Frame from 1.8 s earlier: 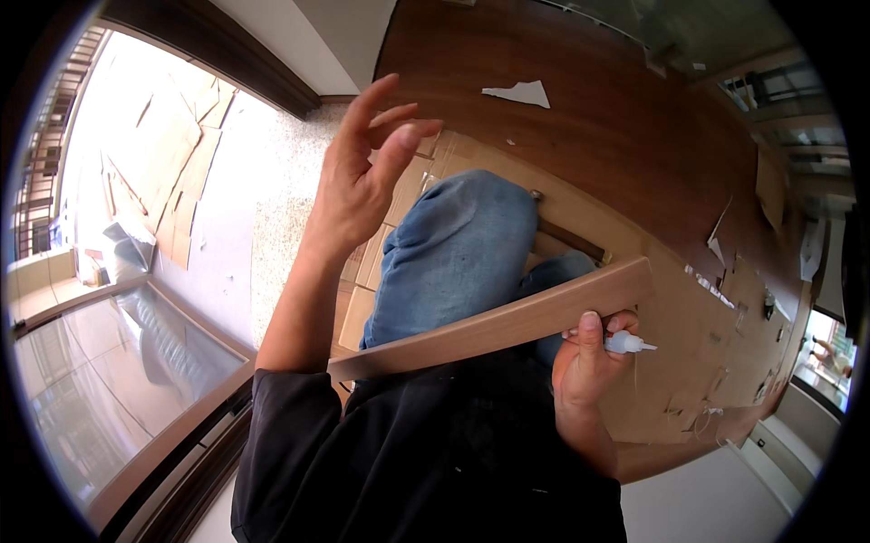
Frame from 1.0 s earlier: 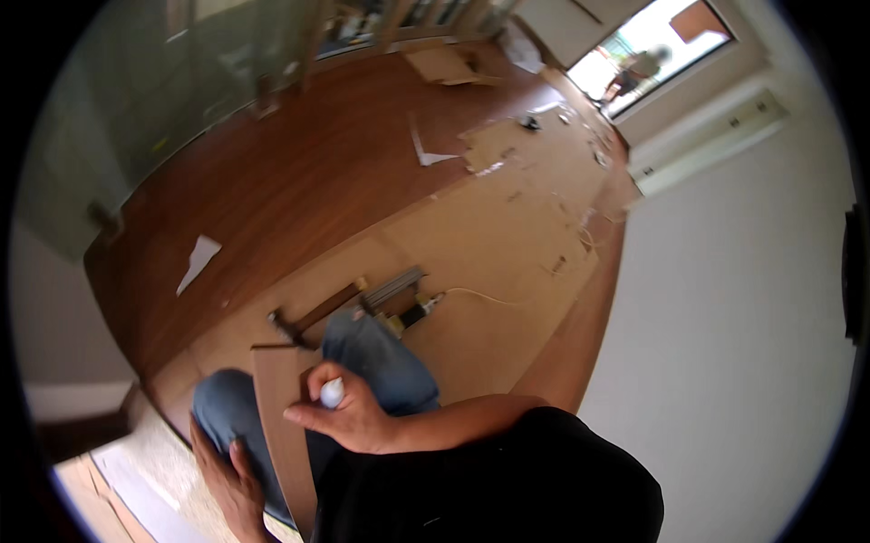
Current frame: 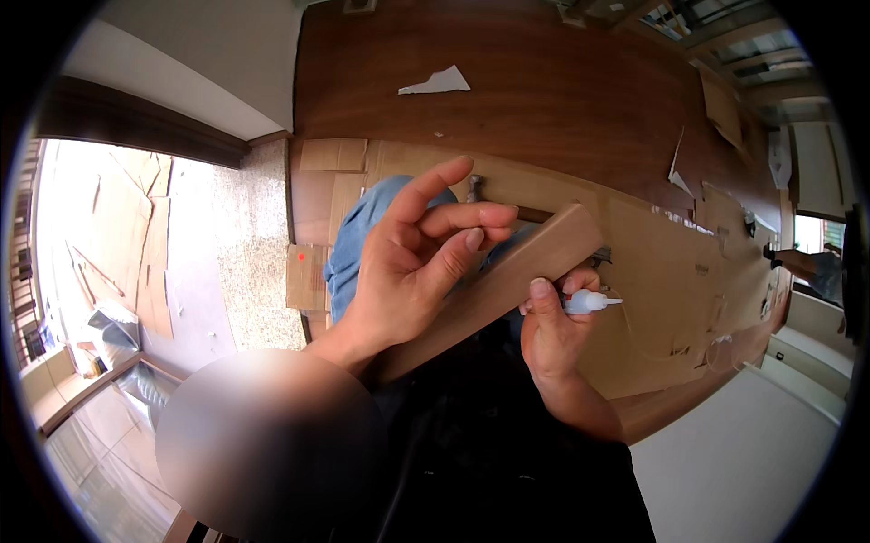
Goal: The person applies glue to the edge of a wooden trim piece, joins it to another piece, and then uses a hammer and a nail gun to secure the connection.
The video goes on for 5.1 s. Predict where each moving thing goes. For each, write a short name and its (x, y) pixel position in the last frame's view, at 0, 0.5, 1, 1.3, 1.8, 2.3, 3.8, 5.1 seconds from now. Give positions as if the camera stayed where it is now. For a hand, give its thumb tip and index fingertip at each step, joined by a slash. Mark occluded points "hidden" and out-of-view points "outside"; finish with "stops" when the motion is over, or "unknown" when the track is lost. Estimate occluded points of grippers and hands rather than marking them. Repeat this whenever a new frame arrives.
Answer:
wooden trim piece: (489, 296) (492, 298) (490, 299) (487, 298) (484, 298) (486, 290) (496, 259) (475, 262)
small white glue bottle: (586, 301) (591, 303) (588, 305) (588, 306) (586, 304) (587, 299) (580, 290) (586, 270)
left hand: (475, 237)/(462, 162) (481, 232)/(466, 164) (462, 227)/(461, 176) (452, 220)/(455, 163) (462, 228)/(449, 158) (462, 214)/(445, 154) (479, 307)/(486, 215) (470, 295)/(496, 214)
right hand: (533, 284)/(568, 286) (542, 284)/(574, 285) (539, 287)/(572, 288) (538, 287)/(571, 288) (536, 284)/(568, 285) (541, 276)/(571, 280) (531, 268)/(555, 273) (538, 252)/(563, 255)

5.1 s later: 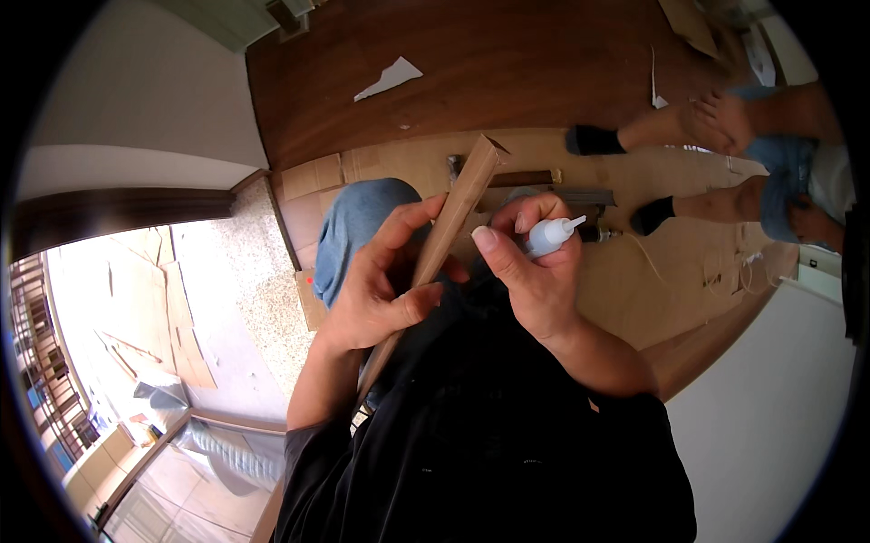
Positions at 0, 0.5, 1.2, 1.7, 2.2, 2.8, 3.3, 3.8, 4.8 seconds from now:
wooden trim piece: (432, 258) (443, 250) (453, 248) (453, 252) (450, 254) (452, 250) (491, 270) (515, 281) (482, 271)
small white glue bottle: (549, 236) (584, 178) (596, 178) (600, 181) (602, 179) (598, 183) (629, 189) (632, 203) (642, 240)
left hand: (436, 293)/(443, 202) (442, 299)/(447, 203) (452, 293)/(453, 205) (456, 295)/(453, 208) (453, 295)/(452, 207) (451, 292)/(445, 209) (474, 311)/(483, 236) (483, 312)/(511, 253) (490, 306)/(474, 235)
right hand: (487, 233)/(521, 226) (530, 168)/(524, 149) (528, 169)/(526, 162) (534, 175)/(528, 165) (526, 174)/(524, 164) (527, 180)/(528, 167) (579, 181)/(561, 176) (583, 207)/(570, 207) (630, 233)/(627, 235)

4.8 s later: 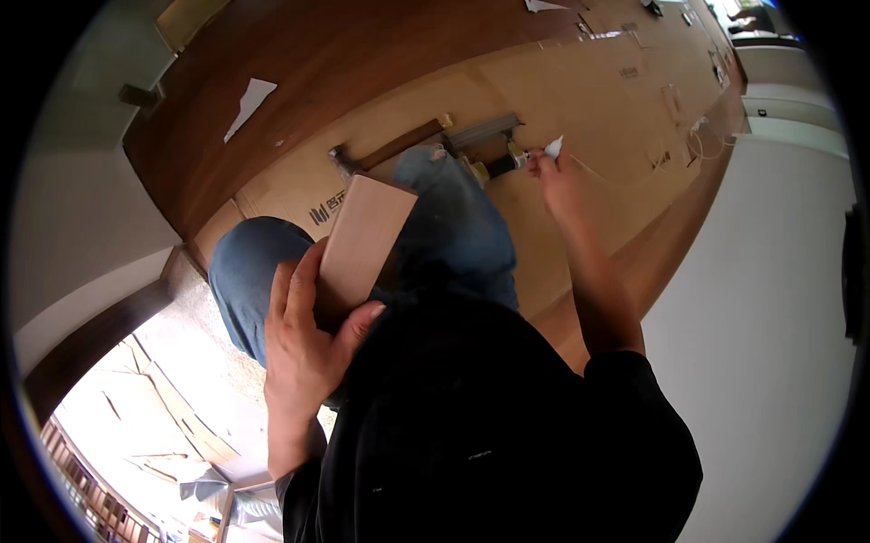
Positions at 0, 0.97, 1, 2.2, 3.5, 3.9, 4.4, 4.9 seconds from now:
wooden trim piece: (348, 271) (413, 334) (419, 335) (441, 347) (389, 304) (373, 309) (275, 301) (261, 299)
small white glue bottle: (553, 149) (510, 196) stops
left hand: (376, 301)/(321, 240) (408, 348)/(409, 287) (412, 351)/(417, 292) (453, 373)/(442, 293) (414, 312)/(401, 242) (398, 318)/(383, 251) (298, 305)/(255, 240) (292, 307)/(252, 244)
right hand: (539, 147)/(538, 150) (546, 190)/(541, 178) (544, 195)/(534, 184) (463, 330)/(437, 325) (440, 282)/(435, 256) (418, 269)/(412, 243) (382, 154)/(379, 143) (378, 148)/(373, 139)

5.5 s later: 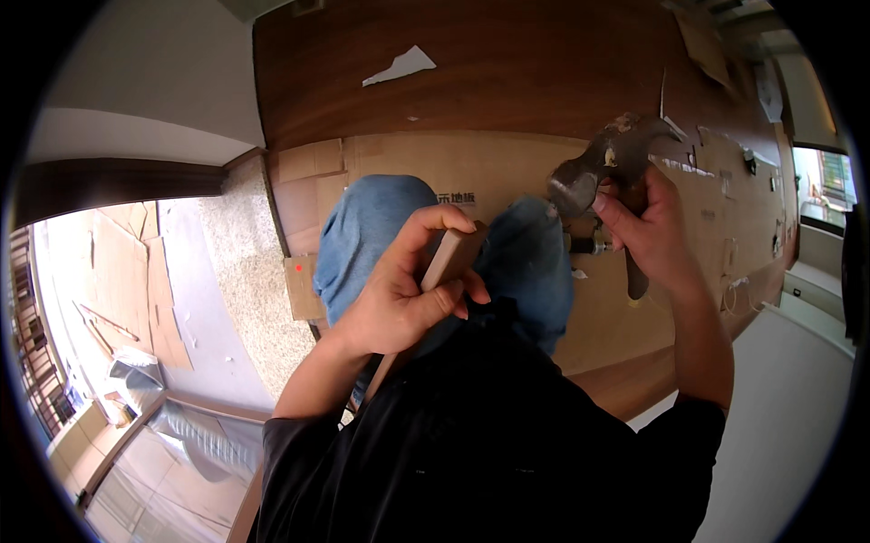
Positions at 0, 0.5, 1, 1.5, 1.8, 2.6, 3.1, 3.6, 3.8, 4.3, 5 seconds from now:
wooden trim piece: (439, 274) (443, 280) (444, 283) (447, 283) (448, 283) (447, 278) (457, 278) (455, 283) (450, 284) stops
claw hammer: (621, 170) (568, 160) (559, 163) (560, 167) (560, 166) (561, 171) (567, 176) (561, 175) (557, 179) (560, 169) (552, 154)
left hand: (461, 291)/(466, 220) (455, 293)/(469, 221) (464, 290)/(471, 218) (467, 286)/(475, 216) (471, 286)/(479, 219) (483, 282)/(471, 225) (483, 290)/(489, 226) (476, 294)/(483, 233) (471, 294)/(479, 231) (474, 293)/(477, 228) (467, 293)/(473, 233)
right hand: (595, 201)/(599, 183) (572, 200)/(577, 177) (572, 204)/(575, 166) (574, 204)/(579, 172) (573, 202)/(578, 166) (571, 205)/(578, 173) (575, 209)/(589, 192) (574, 209)/(584, 191) (572, 212)/(576, 188) (579, 212)/(578, 179) (563, 191)/(569, 167)

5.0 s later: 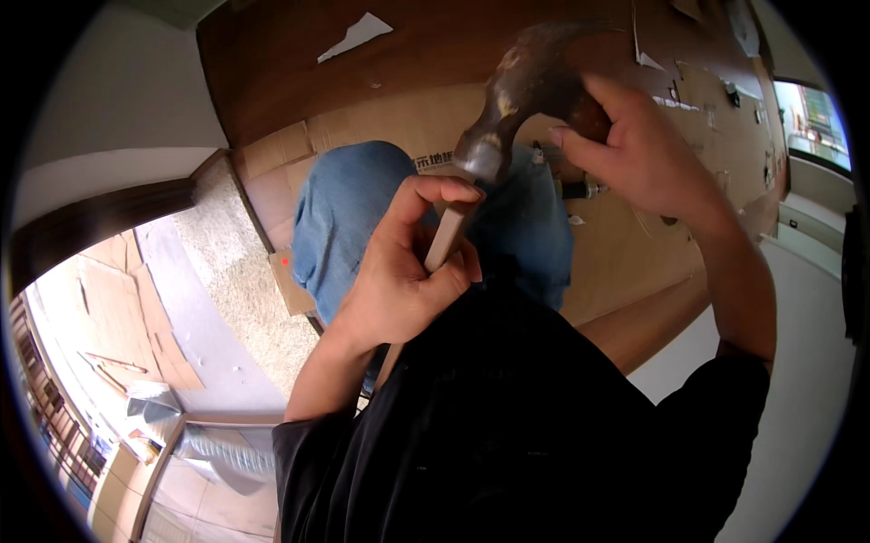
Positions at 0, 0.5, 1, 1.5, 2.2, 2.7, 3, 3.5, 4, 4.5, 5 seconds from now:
wooden trim piece: (438, 255) (387, 276) (406, 263) (433, 273) (428, 244) (410, 256) (405, 260) stops
small white glue bottle: (576, 220) (576, 220) (576, 220) (586, 208) (595, 195) (539, 213) (517, 218) (520, 214) (522, 214) (523, 214) (530, 215)
claw hammer: (544, 90) (437, 132) (473, 138) (414, 137) stops
left hand: (465, 261)/(462, 192) (421, 273)/(424, 181) (417, 274)/(417, 184) (433, 267)/(421, 176) (452, 251)/(456, 167) (436, 257)/(445, 164) (435, 256)/(445, 165) (438, 260)/(451, 168) stops
right hand: (558, 133)/(559, 107) (444, 153)/(451, 153) (442, 149)/(454, 150) (560, 213)/(564, 203) (589, 191)/(592, 185) (528, 247)/(535, 190) (504, 245)/(511, 189) (505, 241)/(511, 188) (505, 237)/(513, 188) (508, 239)/(516, 186) (509, 236)/(520, 183)

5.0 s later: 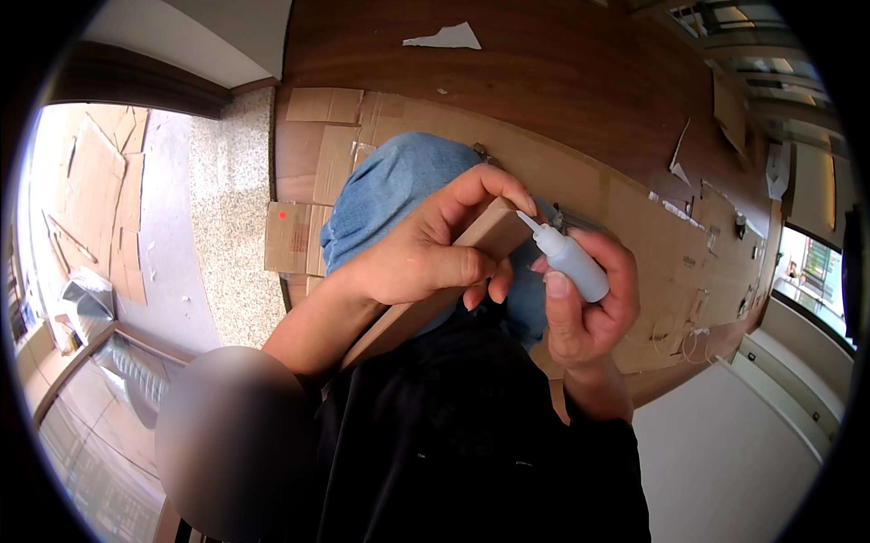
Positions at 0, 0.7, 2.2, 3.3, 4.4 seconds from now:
small white glue bottle: (571, 263) (574, 263) (593, 240) (621, 245) (652, 258)
right hand: (547, 275)/(573, 235) (550, 276)/(576, 234) (562, 261)/(569, 225) (565, 280)/(578, 226) (643, 306)/(628, 233)

